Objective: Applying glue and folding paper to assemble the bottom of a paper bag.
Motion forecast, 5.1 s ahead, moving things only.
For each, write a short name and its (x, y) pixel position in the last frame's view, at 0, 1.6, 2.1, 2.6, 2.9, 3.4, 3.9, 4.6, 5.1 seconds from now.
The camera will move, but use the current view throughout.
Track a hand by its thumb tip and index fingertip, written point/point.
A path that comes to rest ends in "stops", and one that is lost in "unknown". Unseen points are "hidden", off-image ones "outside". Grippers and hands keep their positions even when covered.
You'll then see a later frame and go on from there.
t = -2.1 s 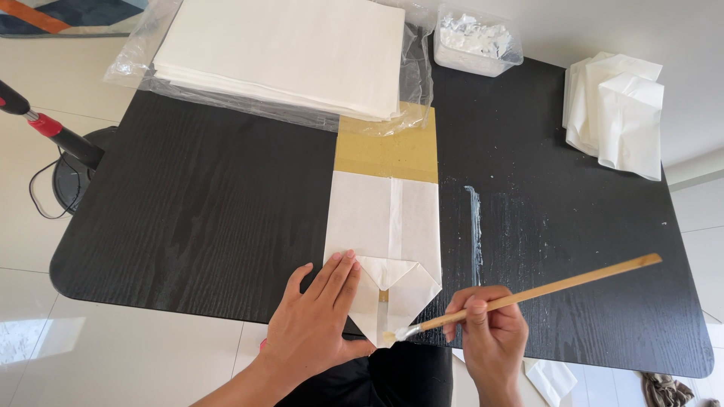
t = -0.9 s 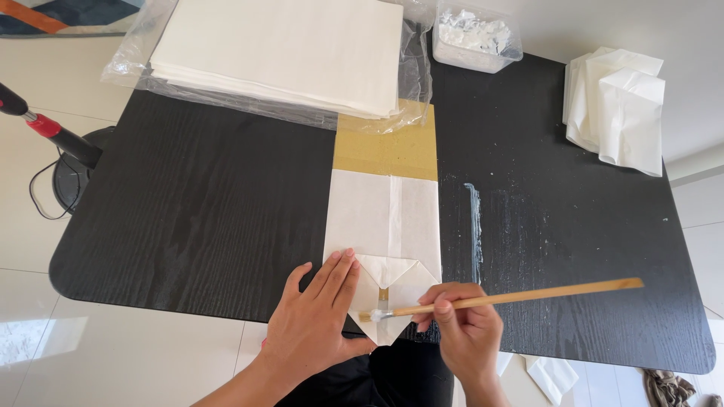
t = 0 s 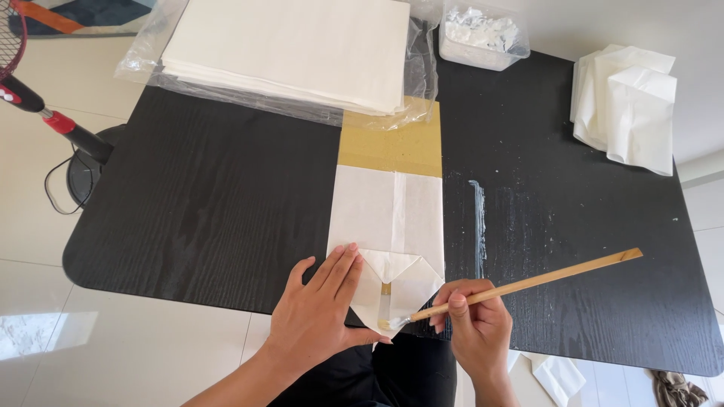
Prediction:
wooden glue brush: (515, 287) (571, 75) (513, 64) stops
white paper bag: (387, 236) (387, 236) (387, 236) (387, 236) (380, 256) (383, 259) (384, 248) (385, 249) (379, 274)
yellow cardboard template: (390, 147) (390, 147) (390, 147) (390, 147) (390, 147) (390, 147) (390, 147) (390, 147) (390, 180)
left hand: (390, 341)/(357, 257) (372, 294)/(372, 270) unknown
right hand: (458, 293)/(453, 300) (538, 62)/(538, 53) (494, 54)/(496, 36) (477, 185)/(507, 146) (396, 338)/(398, 281) (382, 336)/(399, 280) (386, 318)/(402, 268) (390, 302)/(399, 269) (378, 356)/(379, 334)

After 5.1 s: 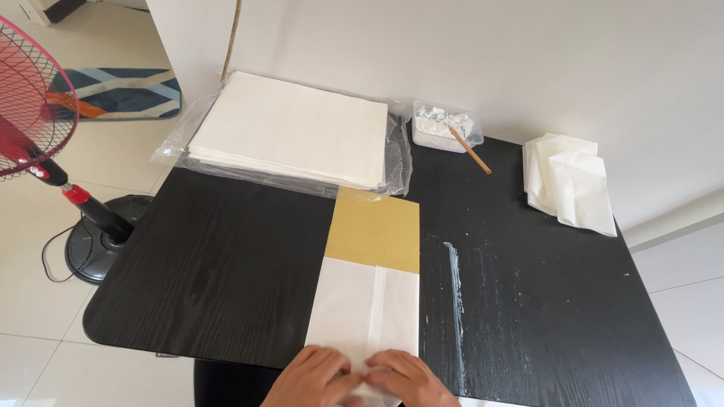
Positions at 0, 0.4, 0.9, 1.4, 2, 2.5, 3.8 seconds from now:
white paper bag: (365, 326) (358, 353) (364, 349) (359, 406) (314, 398) (356, 313) (328, 294)
yellow cardboard template: (373, 241) (376, 257) (387, 258) (370, 318) (380, 325) (446, 317) (476, 290)
left hand: (351, 387)/(360, 375) outside outside/(344, 404) (349, 379)/(347, 331) (383, 364)/(377, 288) (365, 309)/(342, 267) (266, 298)/(266, 308)
right hand: (365, 402)/(366, 381) (386, 248)/(408, 221) (424, 257)/(426, 261) (377, 361)/(375, 352) (394, 265)/(412, 275) (530, 302)/(527, 329) (553, 271)/(547, 285)

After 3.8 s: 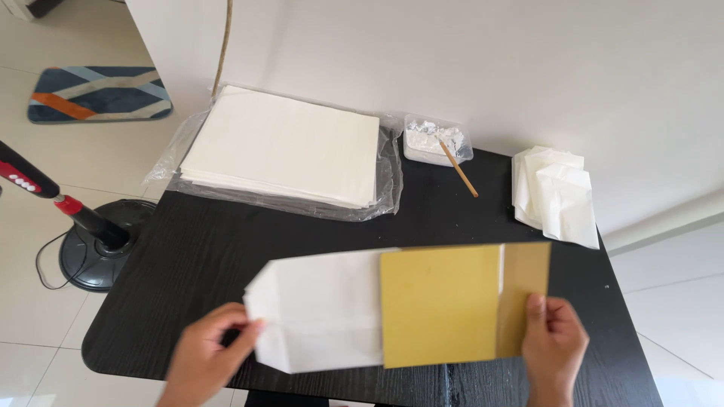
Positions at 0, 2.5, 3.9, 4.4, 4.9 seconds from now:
white paper bag: (320, 312) (577, 224) stops
yellow cardboard template: (464, 304) (298, 293) (359, 340) (367, 284) (368, 275)
left hand: (259, 327)/(259, 335) (273, 316)/(276, 291) (358, 372)/(342, 321) (371, 295)/(353, 249) (327, 212)/(319, 188)
right hand: (535, 297)/(529, 309) (597, 227)/(621, 237) (369, 360)/(403, 312) (344, 353)/(376, 303) (351, 363)/(377, 298)

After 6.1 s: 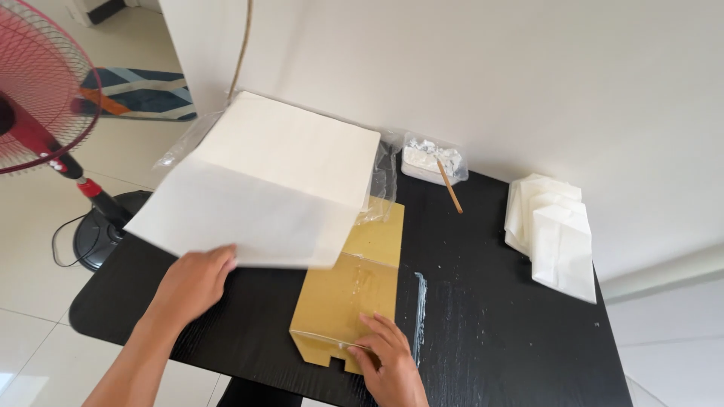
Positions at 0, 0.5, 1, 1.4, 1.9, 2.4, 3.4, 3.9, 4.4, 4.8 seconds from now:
yellow cardboard template: (353, 283) (313, 299) (277, 320) (281, 314) (295, 291) (300, 282) (297, 278) (294, 273) (287, 272) (285, 266)
white paper sheet: (249, 215) (230, 302) (258, 343) (256, 310) (266, 317) (267, 313) (269, 307) stops
left hand: (229, 261)/(224, 271) (185, 359)/(174, 372) (239, 360)/(239, 312) (264, 352)/(229, 323) (260, 326)/(252, 282) (257, 319)/(257, 283) (266, 320)/(264, 281) (258, 315)/(265, 282) (269, 321)/(265, 280) (272, 320)/(266, 280)
right hand: (353, 350)/(354, 348) (384, 318)/(383, 314) (336, 356)/(344, 363) (337, 356)/(346, 365) (344, 354)/(354, 364) (343, 354)/(353, 361) (344, 358)/(348, 364) (344, 361)/(349, 366) (343, 358)/(349, 362) (341, 353)/(348, 357)

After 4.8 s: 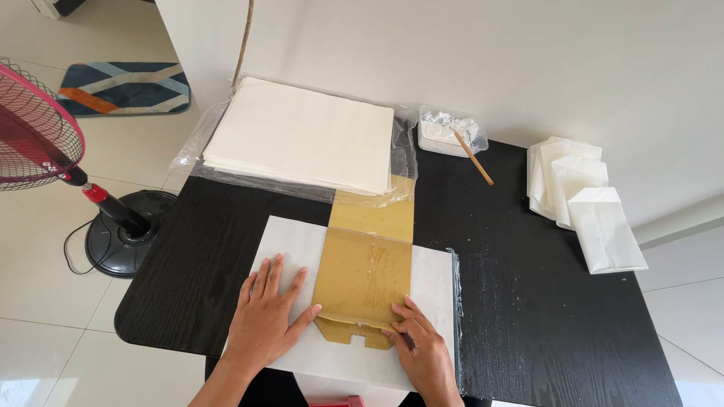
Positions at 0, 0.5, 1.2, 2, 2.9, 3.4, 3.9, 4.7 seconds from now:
yellow cardboard template: (368, 261) (368, 263) (394, 269) stops
white paper sheet: (310, 291) (308, 293) (308, 293) (302, 299) (323, 301) (349, 306) (353, 306) (355, 311)
left hand: (316, 308)/(304, 270) (314, 307)/(304, 270) (290, 388)/(260, 293) (266, 287)/(258, 267) (329, 285)/(307, 254) (366, 285)/(345, 252) (357, 291)/(347, 251) (364, 297)/(358, 261)
right hand: (387, 332)/(394, 335) (389, 340)/(392, 339) (383, 343)/(389, 336) (390, 344)/(384, 325) (379, 347)/(389, 317) (395, 340)/(385, 328) (382, 353)/(384, 330) (376, 364)/(381, 333)

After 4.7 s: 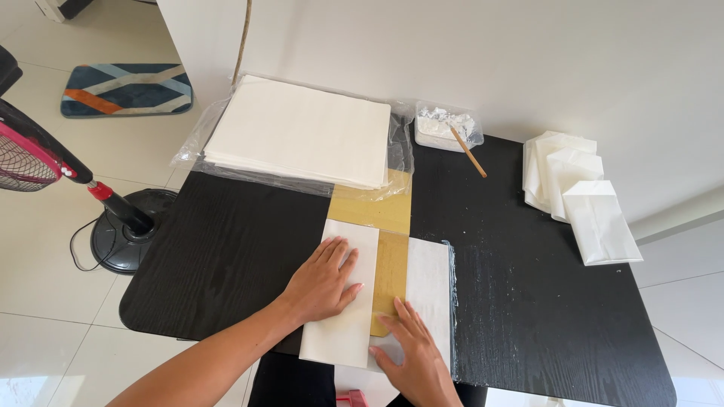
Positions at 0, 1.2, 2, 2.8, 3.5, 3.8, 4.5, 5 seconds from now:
left hand: (362, 286)/(356, 251) (349, 337)/(329, 276) (326, 293)/(325, 253) (343, 282)/(338, 242) (347, 293)/(339, 241) (349, 293)/(339, 240) (349, 298)/(338, 241) (345, 338)/(332, 261)
right hand: (373, 350)/(379, 320) (355, 304)/(373, 280) (376, 351)/(387, 306) (395, 334)/(388, 325) (382, 339)/(394, 312) (381, 338)/(399, 310) (384, 331)/(402, 300) (363, 308)/(391, 278)

